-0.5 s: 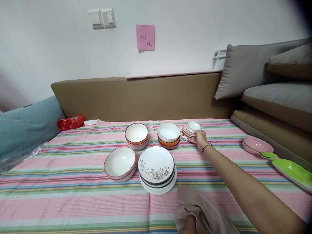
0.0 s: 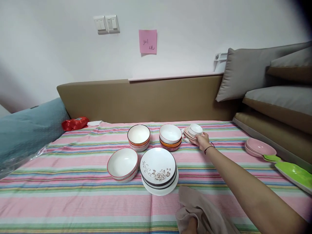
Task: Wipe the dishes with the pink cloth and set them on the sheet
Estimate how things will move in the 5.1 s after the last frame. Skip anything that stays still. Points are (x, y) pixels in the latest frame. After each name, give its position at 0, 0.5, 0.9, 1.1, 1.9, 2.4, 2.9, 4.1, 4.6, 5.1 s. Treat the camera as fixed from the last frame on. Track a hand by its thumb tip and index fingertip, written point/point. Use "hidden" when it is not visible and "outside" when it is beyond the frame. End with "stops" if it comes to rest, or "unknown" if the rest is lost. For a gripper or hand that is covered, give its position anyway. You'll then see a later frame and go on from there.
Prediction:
pink cloth: hidden (210, 217) (216, 226) (220, 232) outside outside (214, 225) hidden hidden outside
stack of small white bowls: (195, 129) (197, 139) (194, 153) (195, 153) (190, 156) (194, 149) (207, 152) (210, 152) stops
stack of pink square dishes: (191, 135) (193, 145) (190, 161) stops
white plate with red flowers: (187, 139) (187, 139) (187, 139) (187, 139) (187, 139) (187, 139) (187, 139) (190, 135) (191, 132) (219, 132)
right hand: (193, 136)/(200, 131) (199, 148)/(203, 140) (195, 162)/(198, 152) (195, 163)/(196, 150) (198, 164)/(185, 154) (198, 157)/(189, 145) (209, 159)/(201, 148) (196, 136)/(198, 136) (194, 129)/(195, 130) (220, 128)/(219, 129)

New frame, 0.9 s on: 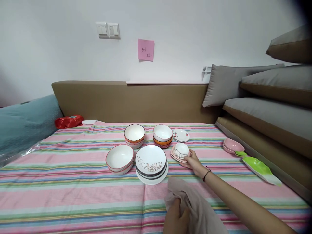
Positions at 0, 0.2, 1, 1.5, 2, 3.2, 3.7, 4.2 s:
pink cloth: (196, 205) (198, 209) (198, 214) (198, 213) (195, 205) hidden hidden (201, 215)
stack of small white bowls: (182, 150) (182, 150) (179, 153) (182, 146) (193, 149) stops
white plate with red flowers: (181, 135) (181, 135) (181, 135) (181, 135) (181, 135) (179, 134) (180, 132) (198, 130)
left hand: (186, 208)/(185, 203) (186, 208)/(187, 206) (188, 210)/(188, 209) (188, 210)/(188, 211) (187, 208)/(186, 204) unknown
right hand: (183, 158)/(186, 150) (183, 158)/(184, 148) (185, 159)/(175, 151) (186, 154)/(178, 144) (195, 155)/(189, 146) (185, 136)/(187, 137) (183, 130)/(184, 131) (204, 129)/(203, 130)

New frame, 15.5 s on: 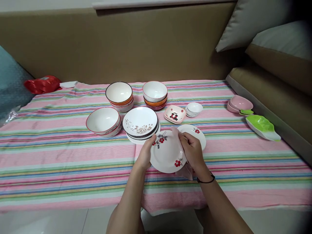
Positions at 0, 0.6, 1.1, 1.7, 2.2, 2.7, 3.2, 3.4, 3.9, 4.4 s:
pink cloth: (178, 143) (175, 138) (170, 143) (169, 141) (171, 144) (177, 142) (178, 144) (179, 145) (179, 144) (182, 146)
white plate with red flowers: (167, 152) (168, 152) (169, 155) (167, 153) (170, 157) (169, 154) (165, 145) (167, 148) (165, 142) (169, 151)
left hand: (156, 134)/(164, 136) (158, 134)/(166, 136) (163, 137)/(170, 139) (155, 134)/(158, 128) (161, 136)/(164, 142) (160, 135)/(162, 130) (149, 133)/(151, 129) (154, 133)/(158, 132) (147, 133)/(153, 132) (157, 134)/(161, 137)
right hand: (179, 134)/(182, 145) (175, 138)/(176, 126) (175, 140)/(170, 134) (178, 138)/(173, 133) (172, 141)/(169, 135) (172, 139)/(171, 135) (178, 134)/(172, 127) (178, 134)/(175, 138) (179, 132)/(174, 132) (181, 132)/(180, 141)

